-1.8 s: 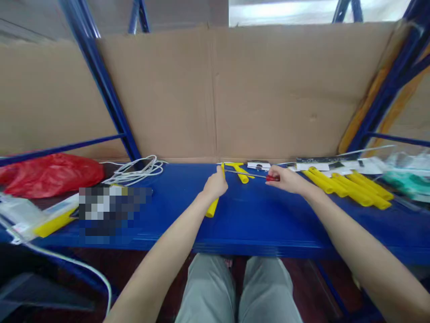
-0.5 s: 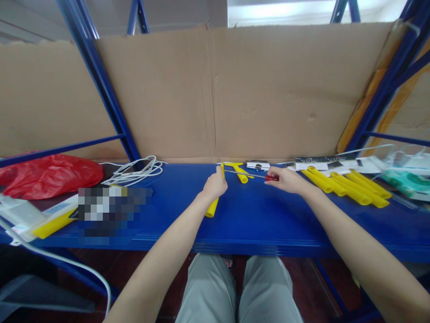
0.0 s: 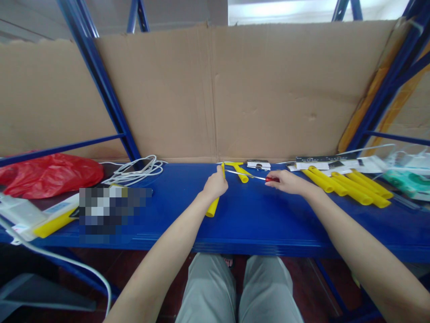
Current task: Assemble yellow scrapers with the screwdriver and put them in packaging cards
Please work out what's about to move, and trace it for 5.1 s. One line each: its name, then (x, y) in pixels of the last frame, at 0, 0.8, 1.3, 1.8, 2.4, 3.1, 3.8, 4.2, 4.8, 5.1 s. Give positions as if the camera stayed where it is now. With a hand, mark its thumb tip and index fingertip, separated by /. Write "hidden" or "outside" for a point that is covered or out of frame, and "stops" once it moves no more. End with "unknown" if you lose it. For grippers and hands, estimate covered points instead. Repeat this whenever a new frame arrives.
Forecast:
yellow scraper: (216, 199) (216, 199) (216, 199) (217, 198) (219, 196) (221, 192) (218, 185) stops
red-handled screwdriver: (259, 178) (259, 178) (260, 179) (261, 184) (262, 185) (266, 186) (270, 184) stops
left hand: (223, 180)/(221, 171) (224, 180)/(222, 171) (224, 180)/(223, 172) (226, 181)/(222, 173) (227, 184)/(221, 173) (222, 180)/(217, 172) (219, 176)/(214, 175) (218, 174)/(215, 176) (205, 172)/(208, 172) (209, 172)/(213, 171)
right hand: (266, 183)/(268, 185) (266, 182)/(268, 183) (267, 183)/(269, 184) (272, 186)/(273, 186) (274, 187)/(272, 188) (277, 188)/(275, 188) (279, 185)/(278, 186) (279, 184)/(278, 184) (276, 180)/(275, 179) (272, 173)/(274, 176)

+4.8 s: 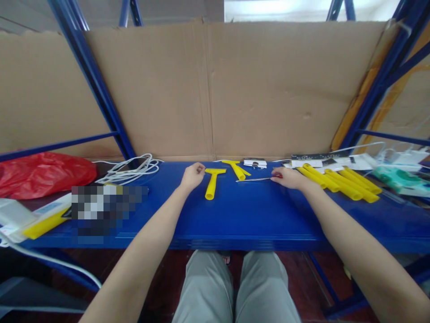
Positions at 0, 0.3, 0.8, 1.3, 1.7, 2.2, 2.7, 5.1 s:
black and white packaging card: (255, 162) (255, 162) (255, 162) (253, 162) (253, 162) (258, 158) (271, 153) (218, 174)
left hand: (202, 170)/(205, 170) (206, 170)/(210, 169) stops
right hand: (272, 177)/(271, 176) (268, 171)/(270, 174) (259, 163)/(267, 165) (255, 163)/(265, 162) (256, 163)/(265, 163) (261, 160)/(268, 157) (272, 154)/(281, 145) (229, 169)/(229, 170)

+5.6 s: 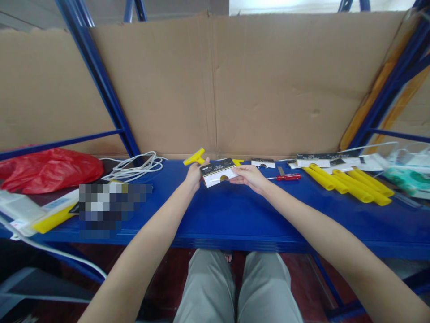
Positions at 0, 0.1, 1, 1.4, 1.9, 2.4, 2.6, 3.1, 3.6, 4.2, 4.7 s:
yellow scraper: (200, 162) (202, 162) (215, 168) (223, 176) (228, 181) (231, 184) (231, 185) (231, 187) (234, 188) (236, 189) (237, 190)
black and white packaging card: (218, 172) (219, 173) (219, 171) (221, 170) (222, 169) (224, 170) (225, 169) (223, 169) (226, 169) (222, 171) (223, 171)
left hand: (211, 157)/(208, 163) (211, 158)/(209, 164) (212, 165)/(215, 163) (215, 165)/(218, 161) (219, 170)/(220, 169) (222, 172)/(222, 169) (220, 169)/(222, 167) (217, 162)/(217, 164) (218, 165)/(218, 162) (214, 169)/(213, 162) (213, 170)/(211, 162)
right hand: (230, 169)/(230, 170) (230, 169)/(230, 170) (232, 167)/(231, 171) (233, 167)/(234, 173) (236, 167)/(234, 169) (237, 167)/(236, 170) (238, 167)/(237, 170) (237, 167)/(237, 169) (239, 167)/(240, 165) (226, 179)/(227, 172) (229, 185)/(221, 180)

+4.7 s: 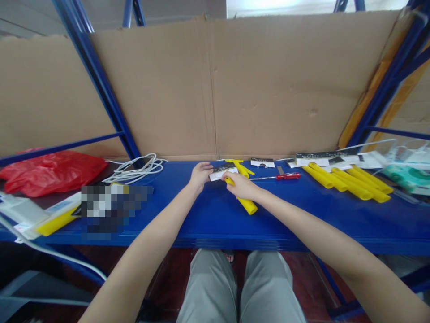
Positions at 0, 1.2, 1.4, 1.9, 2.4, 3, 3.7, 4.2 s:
yellow scraper: (237, 190) (324, 160) (323, 164) (312, 170) (308, 171) stops
black and white packaging card: (223, 171) (313, 153) (311, 158) (304, 157) (302, 155) stops
left hand: (213, 171)/(211, 163) (211, 169)/(212, 162) (211, 169)/(212, 162) (213, 167)/(212, 162) (211, 169)/(212, 161) (206, 165)/(207, 159) (209, 166)/(213, 163) (244, 177)/(246, 173)
right hand: (229, 185)/(221, 180) (314, 157)/(309, 154) (315, 163)/(307, 161) (303, 164)/(298, 160) (300, 165)/(299, 161) (302, 164)/(303, 161) (304, 158)/(302, 159) (301, 159)/(298, 160)

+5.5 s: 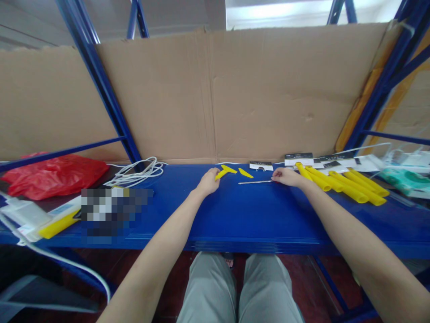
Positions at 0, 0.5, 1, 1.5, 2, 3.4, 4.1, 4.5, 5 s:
red-handled screwdriver: (268, 181) (268, 185) (268, 185) (282, 183) stops
metal scraper blade: hidden hidden hidden hidden hidden (275, 174) (259, 162) (243, 174) (240, 175)
left hand: (217, 178)/(221, 173) (208, 184)/(214, 177) (210, 184)/(215, 180) (211, 184)/(216, 181) (214, 185)/(215, 179) (215, 185)/(216, 178) (219, 184)/(221, 175) (221, 184)/(226, 176) (220, 182)/(229, 172)
right hand: (272, 178)/(272, 179) (275, 181)/(274, 183) (273, 174)/(272, 172) (271, 176)/(274, 175) (275, 174)/(279, 170) (275, 175)/(277, 174) (266, 163)/(266, 167) (243, 174)/(246, 177) (242, 176)/(245, 179)

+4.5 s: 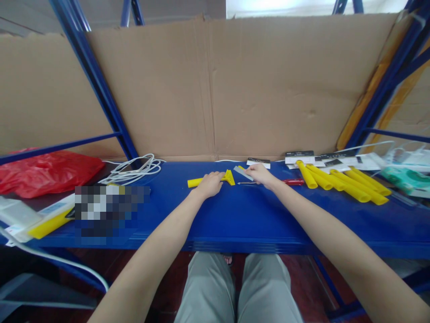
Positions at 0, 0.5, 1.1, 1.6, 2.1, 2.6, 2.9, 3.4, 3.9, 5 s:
yellow scraper: (214, 179) (217, 179) (217, 181) (218, 182) (218, 181) (217, 181) (224, 184) (220, 185) (210, 184) (207, 185)
metal scraper blade: (243, 172) (240, 173) (239, 176) (239, 175) (239, 171) (239, 172) (247, 179) (244, 178) (231, 180) (228, 182)
left hand: (221, 182)/(226, 174) (220, 180)/(229, 170) (224, 182)/(233, 171) (226, 182)/(236, 173) (227, 180)/(236, 172) (228, 180)/(236, 172) (234, 184)/(244, 177) (234, 183)/(241, 177) (222, 183)/(229, 179) (220, 184)/(225, 181)
right hand: (242, 171)/(246, 175) (242, 174)/(245, 177) (241, 179)/(244, 181) (241, 176)/(244, 180) (239, 176)/(244, 179) (236, 178)/(244, 181) (241, 169)/(245, 175) (240, 167)/(243, 174) (259, 163)/(258, 166) (250, 173)/(250, 176)

